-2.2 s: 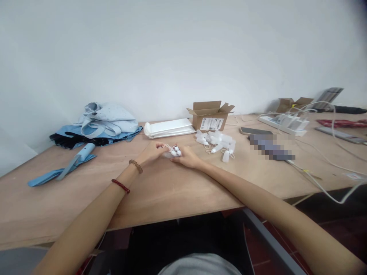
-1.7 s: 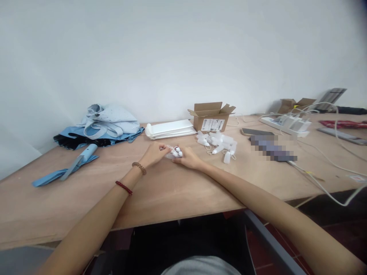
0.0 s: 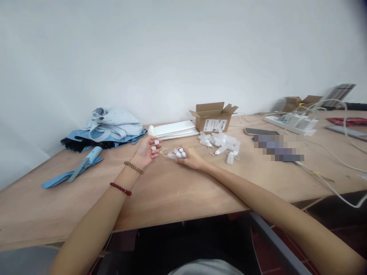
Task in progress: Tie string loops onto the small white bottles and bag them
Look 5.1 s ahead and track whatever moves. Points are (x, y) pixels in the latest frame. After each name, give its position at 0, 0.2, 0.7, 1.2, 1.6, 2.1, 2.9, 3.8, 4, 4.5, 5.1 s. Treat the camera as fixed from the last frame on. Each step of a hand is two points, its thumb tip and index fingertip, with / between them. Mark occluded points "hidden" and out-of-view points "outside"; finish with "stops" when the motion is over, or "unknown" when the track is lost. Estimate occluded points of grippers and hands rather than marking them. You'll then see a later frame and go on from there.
handful of white bottle caps: (155, 146) (160, 153) (171, 154) (168, 153) (165, 153) hidden hidden (163, 153) (162, 154) (163, 153) hidden
left hand: (158, 139)/(161, 141) (171, 147)/(168, 150) (178, 155)/(177, 158) (175, 154)/(175, 154) (173, 151)/(172, 156) (173, 156)/(173, 158) (177, 152)/(172, 162) (174, 155)/(173, 156) (173, 156)/(171, 159) (175, 153)/(171, 159) (175, 152)/(169, 164)

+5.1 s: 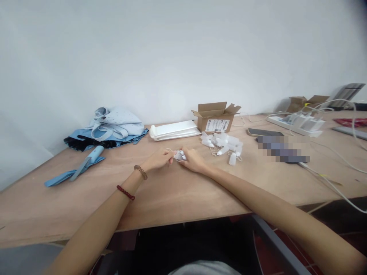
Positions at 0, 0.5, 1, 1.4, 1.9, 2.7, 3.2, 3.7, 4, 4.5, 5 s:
left hand: (177, 152)/(170, 164) (177, 151)/(170, 161) (178, 150)/(175, 158) (179, 154)/(179, 153) (179, 154)/(180, 154) (176, 149)/(172, 159) (179, 153)/(175, 155) (180, 149)/(170, 157) (173, 146)/(169, 149) (178, 154)/(178, 151) (178, 153)/(176, 152)

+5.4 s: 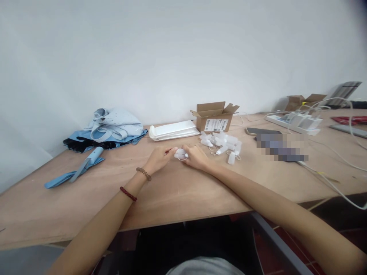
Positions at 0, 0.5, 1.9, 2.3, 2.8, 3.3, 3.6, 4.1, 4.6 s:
handful of white bottle caps: hidden hidden (163, 149) (169, 154) (175, 157) (176, 159) (176, 160) (174, 162) hidden
left hand: (177, 149)/(173, 158) (172, 144)/(168, 152) (175, 149)/(173, 153) (180, 155)/(178, 156) (183, 156)/(179, 162) (182, 153)/(179, 162) (182, 155)/(179, 163) (181, 155)/(181, 166) unknown

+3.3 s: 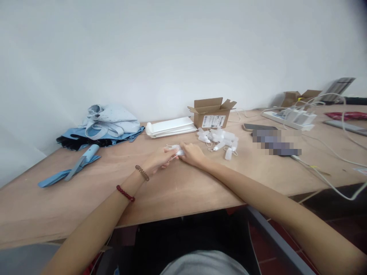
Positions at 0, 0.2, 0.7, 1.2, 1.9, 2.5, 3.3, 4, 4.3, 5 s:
bunch of small white bottles: (177, 150) (177, 150) (177, 151) (177, 150) (180, 146) (180, 145) (180, 145) (178, 147) (178, 144) (181, 140)
handful of white bottle caps: (173, 155) (173, 156) (171, 159) hidden hidden hidden (156, 142) (154, 141) (156, 141) (158, 140)
right hand: (179, 154)/(180, 149) (181, 155)/(180, 149) (180, 154)/(181, 149) (180, 155)/(181, 148) (182, 150)/(185, 149) (182, 150)/(184, 148) (181, 150)/(184, 149) (180, 152)/(183, 148) (179, 148)/(181, 142) (180, 145)/(183, 141)

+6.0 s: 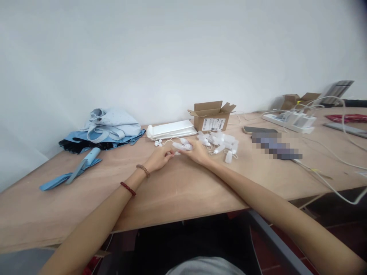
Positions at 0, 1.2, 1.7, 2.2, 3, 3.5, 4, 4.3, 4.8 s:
bunch of small white bottles: (183, 145) (181, 147) (185, 150) (182, 150) (179, 152) (178, 155) (178, 155) (179, 153) (176, 152)
left hand: (173, 155)/(174, 157) (175, 151)/(174, 150) (177, 154)/(178, 151) (178, 159)/(179, 157) (174, 146)/(173, 147) (174, 146)/(174, 146) (170, 146)/(170, 144) (168, 142)/(169, 142) (167, 141)/(168, 141)
right hand: (179, 149)/(182, 147) (177, 151)/(179, 156) (179, 148)/(182, 154) (178, 152)/(181, 154) (177, 152)/(179, 153) (172, 159)/(172, 154) (174, 157)/(179, 160) (175, 156)/(182, 159) (175, 158)/(181, 162)

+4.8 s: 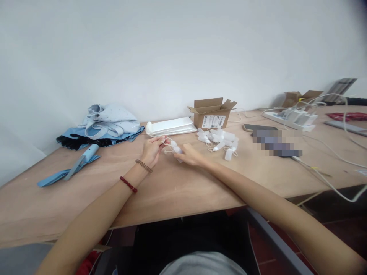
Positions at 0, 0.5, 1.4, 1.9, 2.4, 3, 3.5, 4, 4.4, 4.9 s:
bunch of small white bottles: (175, 149) (172, 153) (184, 142) (183, 143) (183, 145) (183, 142) (183, 143) (183, 143) (183, 142) (187, 138)
small translucent white bottle: hidden hidden (168, 150) (172, 148) (175, 148) (175, 151) (170, 159) (170, 159) (162, 175) (165, 174)
left hand: (166, 138)/(167, 138) (161, 135)/(160, 135) (167, 148)/(166, 152) (173, 152)/(170, 151) (171, 151)/(172, 153) (168, 143)/(169, 144) (167, 133)/(168, 134) (167, 154)/(166, 150) (168, 174)/(172, 168) (167, 179)/(172, 177)
right hand: (174, 155)/(180, 159) (174, 157)/(177, 159) (180, 147)/(187, 153) (179, 147)/(186, 153) (179, 148)/(183, 152) (181, 147)/(186, 151) (181, 147)/(185, 148) (181, 146)/(185, 149) (181, 146)/(186, 150) (183, 143)/(188, 148)

